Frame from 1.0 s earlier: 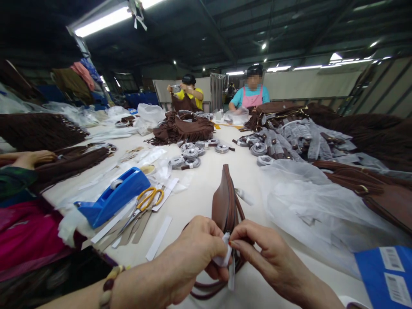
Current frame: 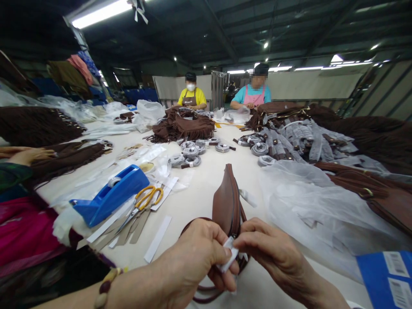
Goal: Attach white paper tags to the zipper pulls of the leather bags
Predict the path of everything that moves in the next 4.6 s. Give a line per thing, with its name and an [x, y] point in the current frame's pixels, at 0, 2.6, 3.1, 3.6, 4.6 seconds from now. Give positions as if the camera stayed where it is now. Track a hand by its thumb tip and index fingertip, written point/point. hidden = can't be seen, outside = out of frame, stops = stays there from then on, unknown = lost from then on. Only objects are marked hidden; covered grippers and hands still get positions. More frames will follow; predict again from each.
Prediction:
white paper tag: [227, 255] hidden [187, 236] [185, 231] hidden

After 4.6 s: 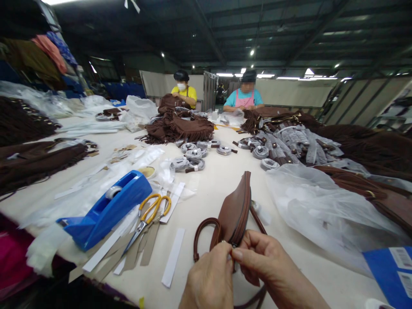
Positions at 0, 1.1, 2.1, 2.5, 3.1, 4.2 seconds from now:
white paper tag: hidden [230, 271] [220, 272] [220, 266] hidden [211, 263]
left hand: [228, 260]/[232, 250] [241, 272]/[239, 275] [234, 262]/[230, 280] [228, 257]/[221, 261] [222, 257]/[222, 260] [216, 261]/[217, 250]
right hand: [232, 249]/[245, 261] [234, 255]/[243, 258] [219, 245]/[229, 266] [218, 246]/[226, 268] [218, 254]/[208, 261] [238, 270]/[219, 262]

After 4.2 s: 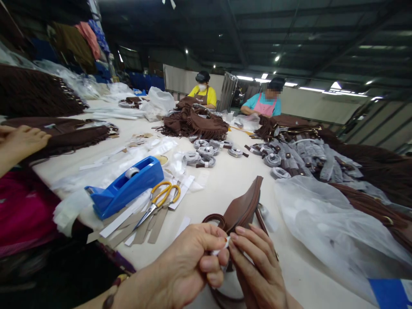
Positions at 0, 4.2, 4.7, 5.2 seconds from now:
brown leather bag with gold lock: [386, 219] outside outside [285, 162]
right hand: [244, 260]/[227, 248] outside unknown

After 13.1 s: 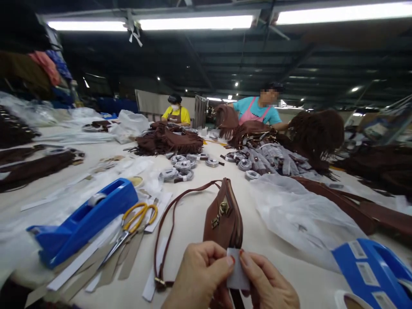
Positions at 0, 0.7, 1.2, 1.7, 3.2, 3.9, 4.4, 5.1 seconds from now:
white paper tag: [238, 269] [236, 273] [237, 268] [228, 271] [226, 268] [228, 270] [228, 270] [225, 257]
left hand: [238, 255]/[236, 268] [242, 259]/[233, 268] [241, 255]/[238, 267] [234, 264]/[229, 269] [230, 280]/[231, 270] [233, 284]/[231, 272] [231, 271]/[233, 270] [226, 266]/[233, 273]

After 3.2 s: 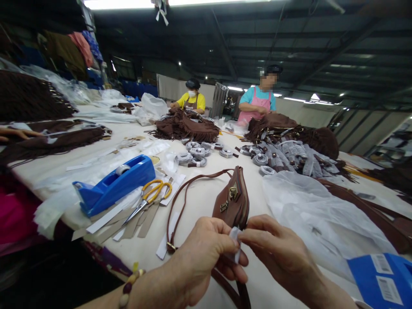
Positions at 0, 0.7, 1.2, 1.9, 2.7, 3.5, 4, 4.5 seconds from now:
white paper tag: [235, 244] [236, 246] [237, 246] [234, 235] [238, 234] hidden hidden [237, 238]
left hand: [239, 254]/[239, 246] [241, 258]/[240, 248] [240, 247]/[242, 247] [235, 243]/[241, 249] [241, 234]/[238, 247] unknown
right hand: [250, 240]/[235, 242] [257, 237]/[245, 249] [250, 235]/[243, 247] [250, 230]/[240, 240] [313, 224]/[306, 212] outside outside [266, 266]/[262, 283]

